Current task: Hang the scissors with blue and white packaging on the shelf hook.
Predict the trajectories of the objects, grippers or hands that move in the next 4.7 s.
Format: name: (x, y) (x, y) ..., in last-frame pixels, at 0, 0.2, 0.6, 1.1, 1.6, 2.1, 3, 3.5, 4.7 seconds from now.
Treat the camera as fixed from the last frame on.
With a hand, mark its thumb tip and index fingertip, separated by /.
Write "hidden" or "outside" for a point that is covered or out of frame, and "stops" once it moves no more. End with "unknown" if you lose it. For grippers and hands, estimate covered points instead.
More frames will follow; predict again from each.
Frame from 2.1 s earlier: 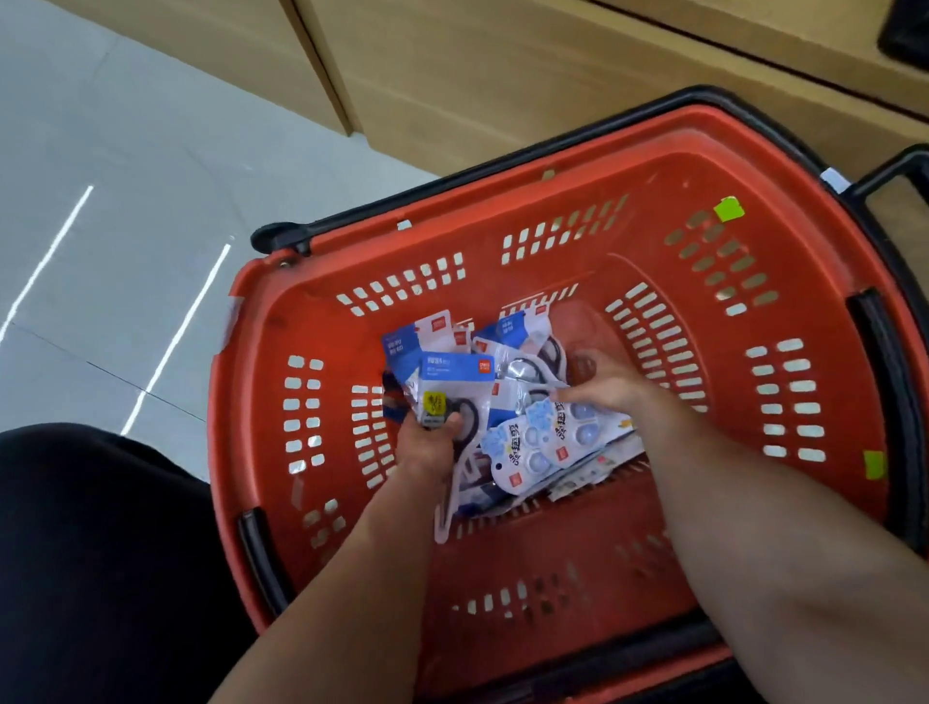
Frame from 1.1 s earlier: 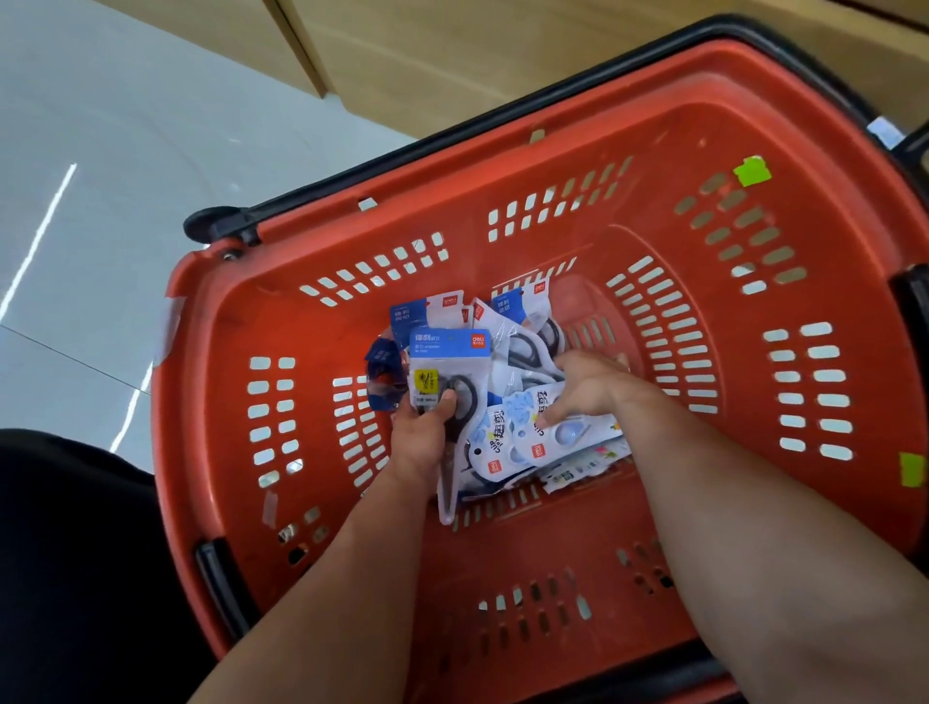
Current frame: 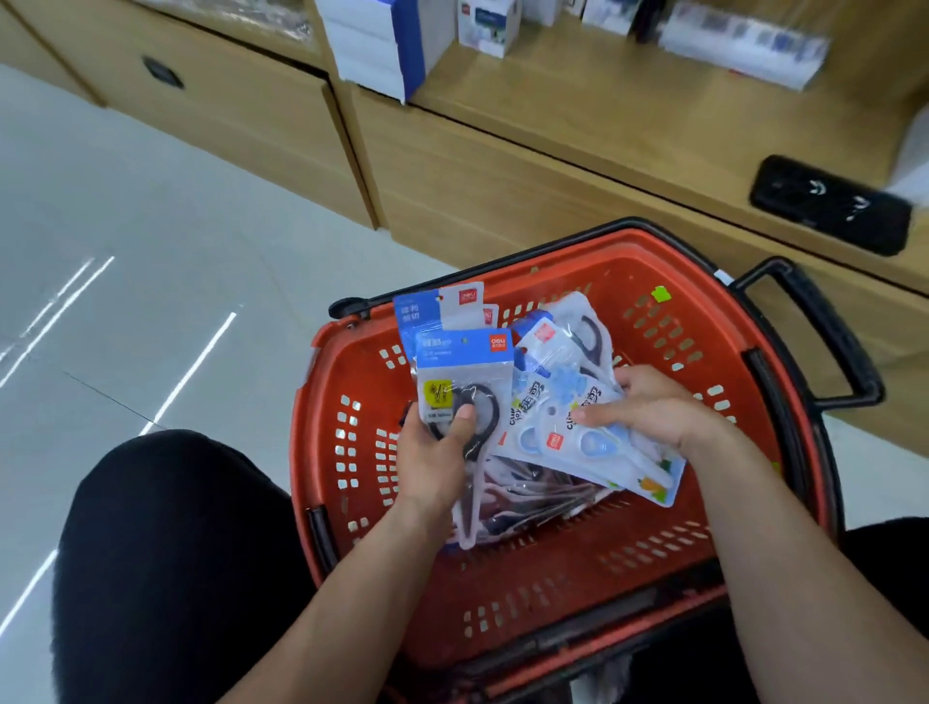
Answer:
blue-white scissors pack with yellow sticker: (467, 411) (439, 382) (428, 368) hidden hidden hidden hidden hidden hidden
blue-white pack of gray scissors: (576, 343) (606, 303) (632, 298) (605, 317) (612, 304) (620, 136) hidden hidden hidden
pale blue children's scissors pack: (605, 447) (593, 444) (523, 440) (483, 444) (478, 395) outside hidden hidden hidden
pale blue children's scissors pack: (530, 406) (525, 380) (508, 336) (457, 320) (435, 275) (440, 99) hidden hidden hidden
blue-white pack of gray scissors: (547, 348) (568, 323) (591, 299) (546, 305) (535, 258) (550, 38) hidden hidden hidden
blue-white pack of dark scissors: (438, 309) (388, 252) (397, 234) (411, 246) (395, 199) outside hidden hidden hidden
left hand: (466, 408)/(458, 395) (438, 376)/(439, 362) (441, 364)/(437, 341) (514, 407)/(470, 355) (500, 362)/(463, 322) (506, 201)/(469, 171) unknown
right hand: (571, 420)/(577, 406) (581, 414)/(582, 390) (555, 381)/(546, 362) (531, 360)/(518, 358) (564, 349)/(566, 318) (612, 173)/(603, 160) unknown

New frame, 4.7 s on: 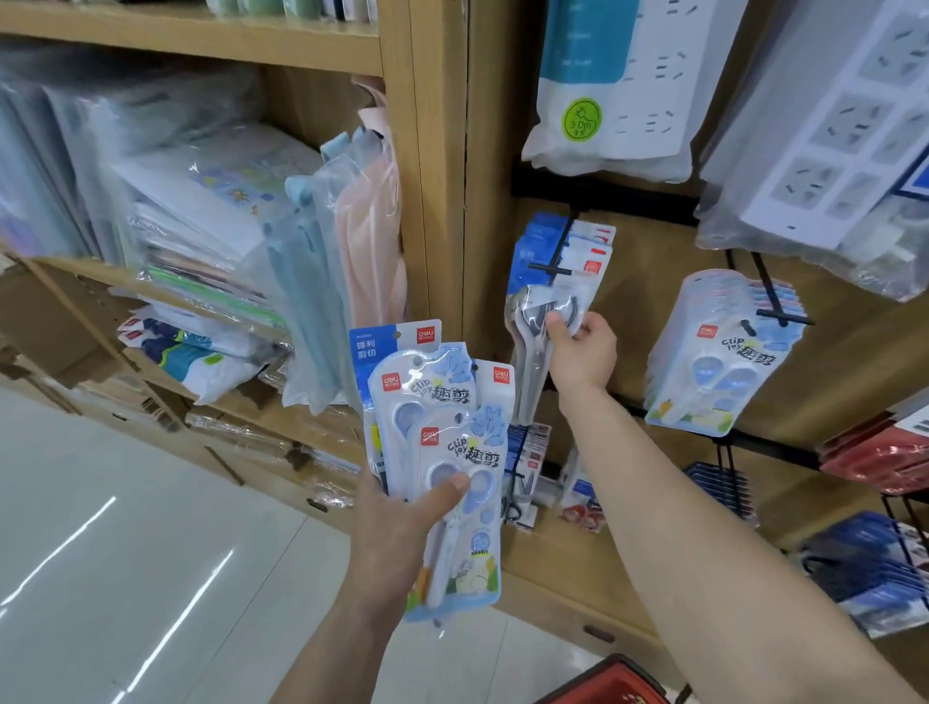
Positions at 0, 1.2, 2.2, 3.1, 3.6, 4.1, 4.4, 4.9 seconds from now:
blue-white scissors pack with yellow sticker: hidden hidden (523, 446) (579, 436) (557, 455) (560, 460) (556, 466) (546, 458)
blue-white pack of gray scissors: (549, 309) (566, 285) stops
pale blue children's scissors pack: (457, 511) (520, 512) (726, 392) (716, 321) stops
pale blue children's scissors pack: (417, 399) (468, 423) (614, 457) (689, 463) (790, 430) (775, 424) (747, 350) (736, 344)
blue-white pack of gray scissors: (495, 395) (593, 453) (807, 459) (902, 479) (794, 530) (825, 549) (828, 559) (796, 538)
blue-white pack of dark scissors: (392, 343) (433, 351) (531, 337) (587, 340) (554, 349) (554, 353) (552, 358) (538, 355)
left hand: (468, 484)/(439, 444) (475, 462)/(473, 440) (576, 449)/(559, 425) (614, 446)/(611, 428) (574, 460)/(578, 447) (578, 458)/(593, 449) (576, 463)/(592, 446) (570, 461)/(572, 439)
right hand: (555, 313)/(561, 314) (509, 525)/(536, 496) (722, 395)/(746, 383) (646, 489)/(663, 461) (740, 458)/(749, 448) (735, 449)/(747, 446) (723, 374)/(730, 378) (622, 506)/(620, 494)

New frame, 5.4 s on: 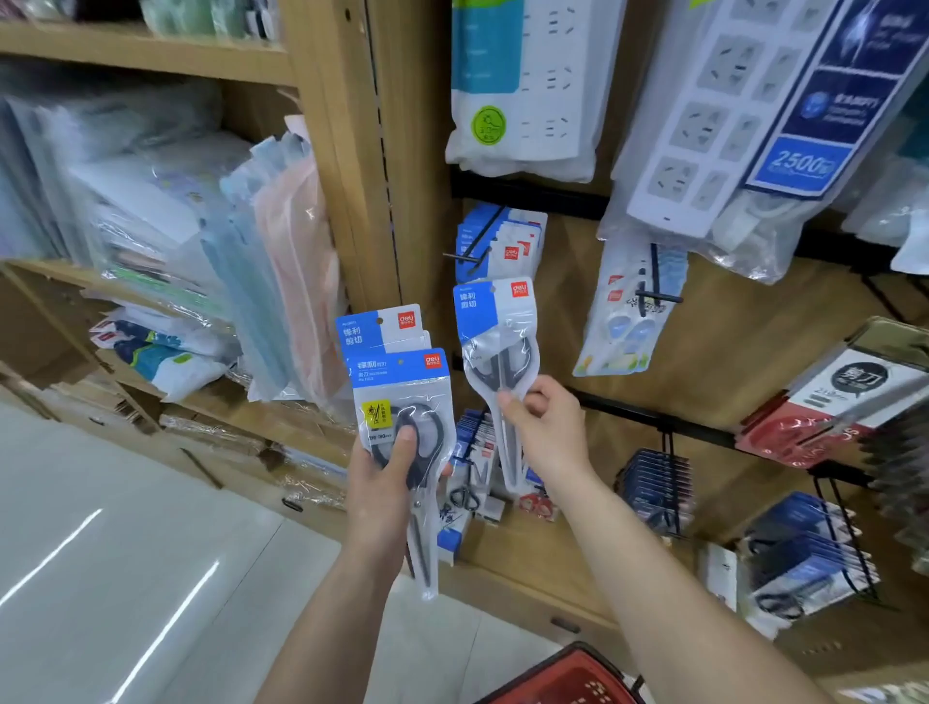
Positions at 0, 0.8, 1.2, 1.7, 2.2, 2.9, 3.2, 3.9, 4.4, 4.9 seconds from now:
blue-white scissors pack with yellow sticker: (409, 440) (356, 407) (364, 396) (369, 383) (402, 391) (424, 395) (439, 346) (460, 305) (430, 256) (430, 256)
blue-white pack of gray scissors: (501, 363) (452, 347) (461, 334) (481, 291) (453, 268) (453, 268) (453, 268) hidden hidden hidden
blue-white pack of dark scissors: (380, 329) (336, 311) (343, 304) (350, 295) (393, 299) (357, 391) (332, 405) (335, 403) (404, 370) (433, 342)
left hand: (407, 426)/(407, 405) (387, 410)/(386, 392) (388, 405)/(383, 384) (392, 401)/(387, 382) (425, 410)/(420, 393) (384, 418)/(391, 405) (358, 427)/(359, 412) (369, 425)/(365, 407) (420, 414)/(404, 392) (373, 400)/(365, 384)
right hand: (502, 392)/(514, 407) (483, 383)/(485, 384) (484, 364)/(489, 369) (488, 321)/(497, 337) (443, 403)/(445, 407) (473, 388)/(476, 392) (485, 334)/(491, 338) (497, 290)/(504, 300) (444, 373)/(463, 366) (473, 327)/(480, 326)

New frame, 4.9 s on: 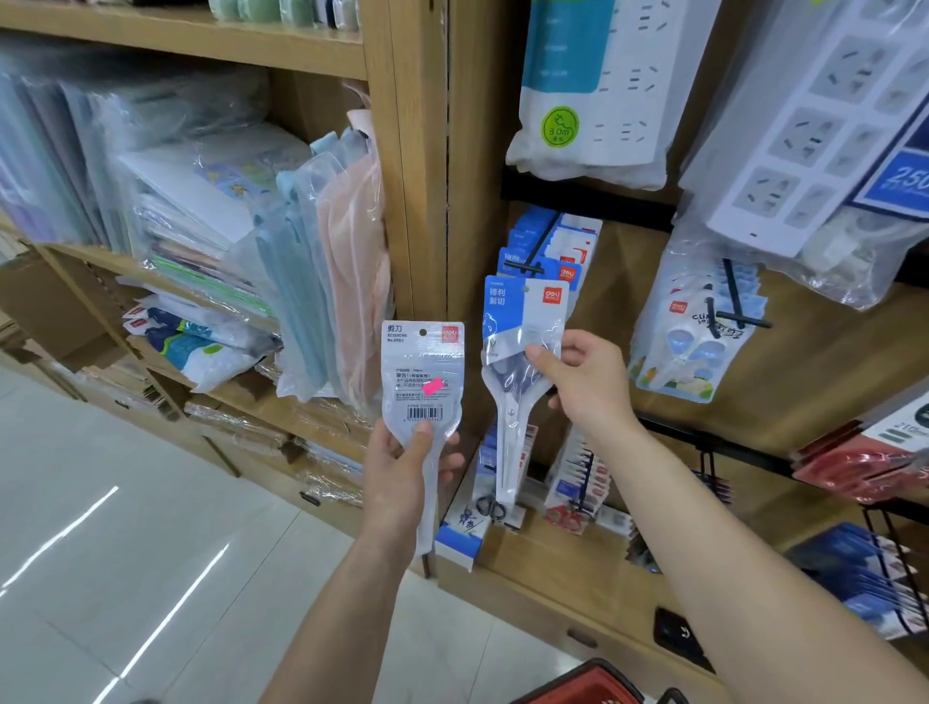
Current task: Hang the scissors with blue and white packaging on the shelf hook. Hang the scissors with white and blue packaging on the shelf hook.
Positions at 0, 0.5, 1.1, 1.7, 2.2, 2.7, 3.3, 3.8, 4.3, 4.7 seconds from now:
blue-white pack of dark scissors: (518, 366) (521, 353) (519, 347) (527, 342) (535, 307) (535, 307) hidden hidden hidden hidden
blue-white scissors pack with pink sticker: (422, 406) (424, 404) (424, 410) (433, 411) (449, 395) (525, 393) (527, 344) (522, 327) (522, 327) hidden
left hand: (423, 411)/(415, 394) (424, 411)/(416, 395) (418, 419)/(413, 400) (426, 427)/(423, 406) (427, 414)/(451, 403) (518, 444)/(505, 394) (461, 404)/(452, 376) (475, 427)/(464, 395) outside/(519, 667) outside
right hand: (529, 340)/(536, 339) (536, 327)/(539, 326) (539, 312)/(543, 317) (549, 303)/(549, 313) (533, 367)/(531, 365) (546, 345)/(545, 345) (538, 288)/(546, 286) (558, 330)/(571, 336) (628, 703)/(637, 682) outside

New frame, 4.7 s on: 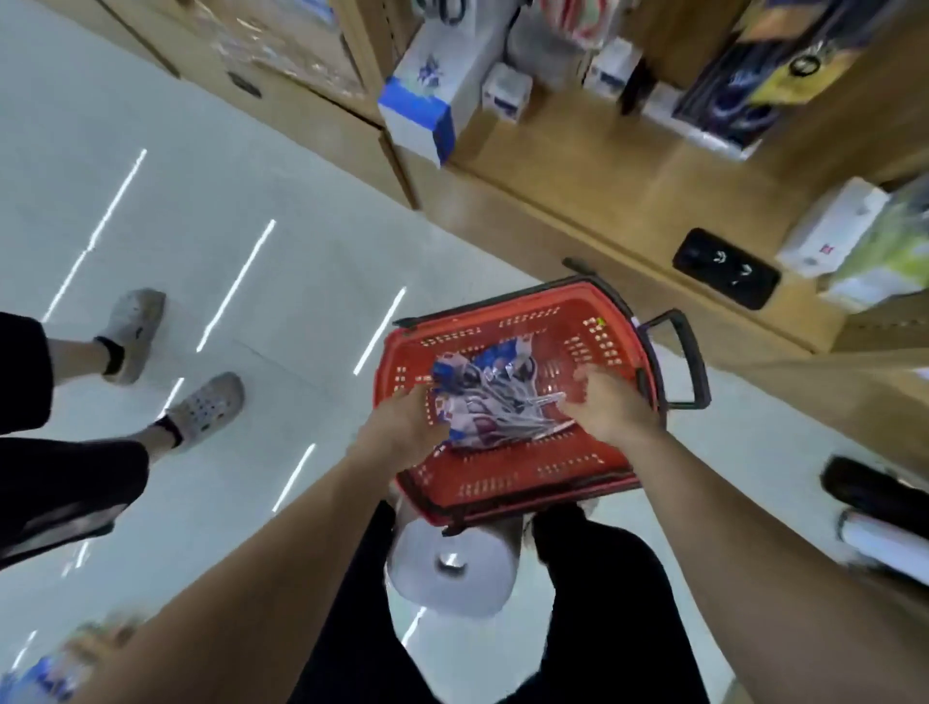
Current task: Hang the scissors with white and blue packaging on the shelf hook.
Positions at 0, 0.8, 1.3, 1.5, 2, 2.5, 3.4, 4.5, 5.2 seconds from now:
bunch of blue-white scissors packs: hidden (456, 376) (464, 378) (464, 382) (457, 384) (448, 390) (478, 388) (489, 379) (471, 375)
left hand: (451, 421)/(436, 394) (469, 383)/(443, 373) (475, 403)/(458, 369) (468, 399)/(459, 367) (464, 397)/(480, 392) (458, 383)/(443, 389) (495, 388)/(481, 381) (489, 375)/(480, 371) (501, 379)/(477, 366)
right hand: (555, 400)/(576, 375) (508, 366)/(533, 363) (501, 385)/(510, 372) (495, 380)/(504, 369) (489, 383)/(500, 364) (485, 396)/(494, 376) (504, 384)/(510, 368) (494, 379)/(491, 371) (528, 387)/(526, 382)

